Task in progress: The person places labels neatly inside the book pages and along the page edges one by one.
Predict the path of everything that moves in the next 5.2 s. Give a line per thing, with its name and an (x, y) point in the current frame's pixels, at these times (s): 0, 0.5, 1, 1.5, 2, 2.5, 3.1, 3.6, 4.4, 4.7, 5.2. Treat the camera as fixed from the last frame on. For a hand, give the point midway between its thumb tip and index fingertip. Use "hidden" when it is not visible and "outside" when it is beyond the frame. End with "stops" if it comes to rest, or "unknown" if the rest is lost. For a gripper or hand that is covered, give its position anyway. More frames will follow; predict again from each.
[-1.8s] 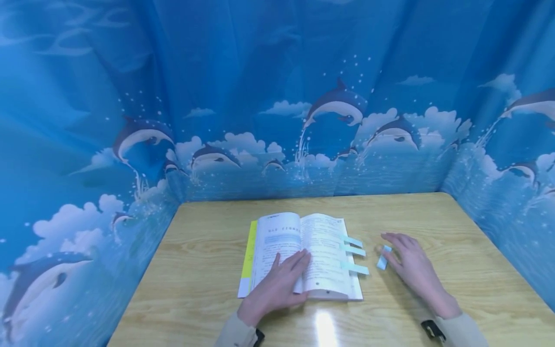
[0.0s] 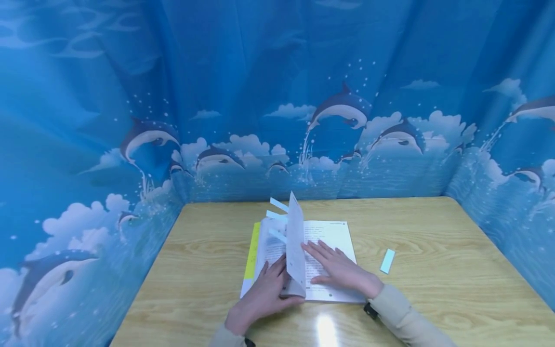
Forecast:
left hand: (298, 278) (259, 276) (276, 252) (295, 254) stops
right hand: (307, 263) (302, 263) (299, 262) (301, 262) (307, 265) (316, 265) (343, 260) (374, 250) (384, 261) stops

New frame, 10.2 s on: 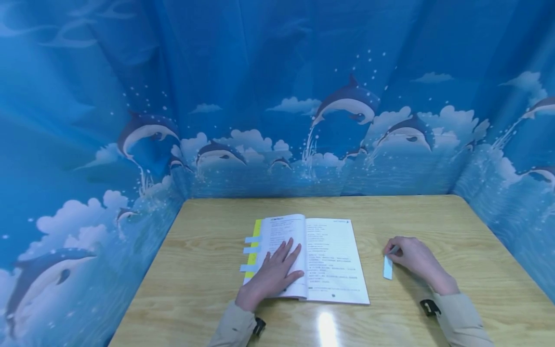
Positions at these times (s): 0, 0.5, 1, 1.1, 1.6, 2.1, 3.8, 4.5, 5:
right hand: (387, 256) (386, 256) (387, 256) (387, 258) (387, 258) (388, 256) (387, 251) (387, 249) (384, 245)

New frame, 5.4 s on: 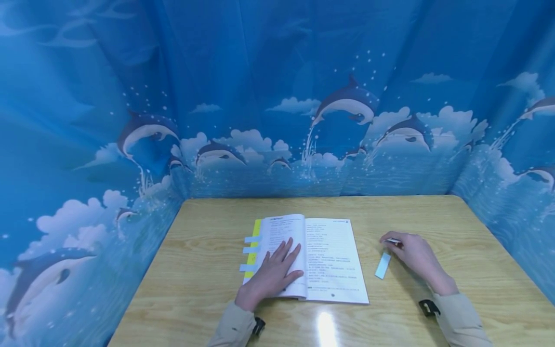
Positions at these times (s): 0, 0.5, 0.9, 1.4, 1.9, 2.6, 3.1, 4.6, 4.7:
light blue label strip: (392, 241) (385, 240) (391, 240) (390, 240) (392, 235) (380, 233) (368, 225) (351, 228) (351, 228)
right hand: (383, 243) (381, 243) (382, 241) (382, 241) (382, 235) (371, 229) (360, 223) (348, 228) (348, 229)

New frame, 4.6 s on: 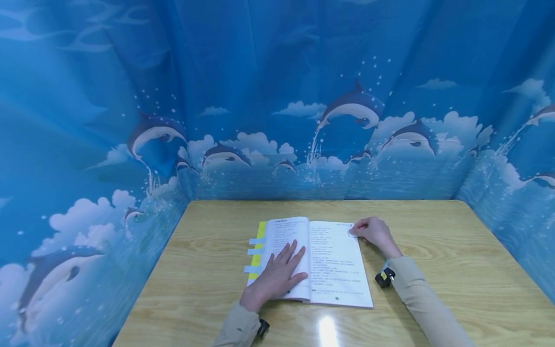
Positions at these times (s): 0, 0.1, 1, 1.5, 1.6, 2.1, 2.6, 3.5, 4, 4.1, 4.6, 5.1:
right hand: (352, 232) (352, 232) (353, 233) (363, 224) (366, 224) (376, 236) (386, 260) (384, 266) (386, 261) stops

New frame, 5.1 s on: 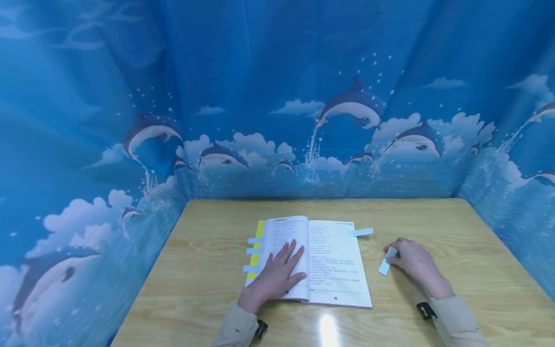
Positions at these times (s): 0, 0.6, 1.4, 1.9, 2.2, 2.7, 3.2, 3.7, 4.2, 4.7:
light blue sticky label pad: (385, 266) (387, 269) (391, 270) (391, 272) (392, 273) (390, 279) (389, 279) (389, 275) (395, 277) (398, 276)

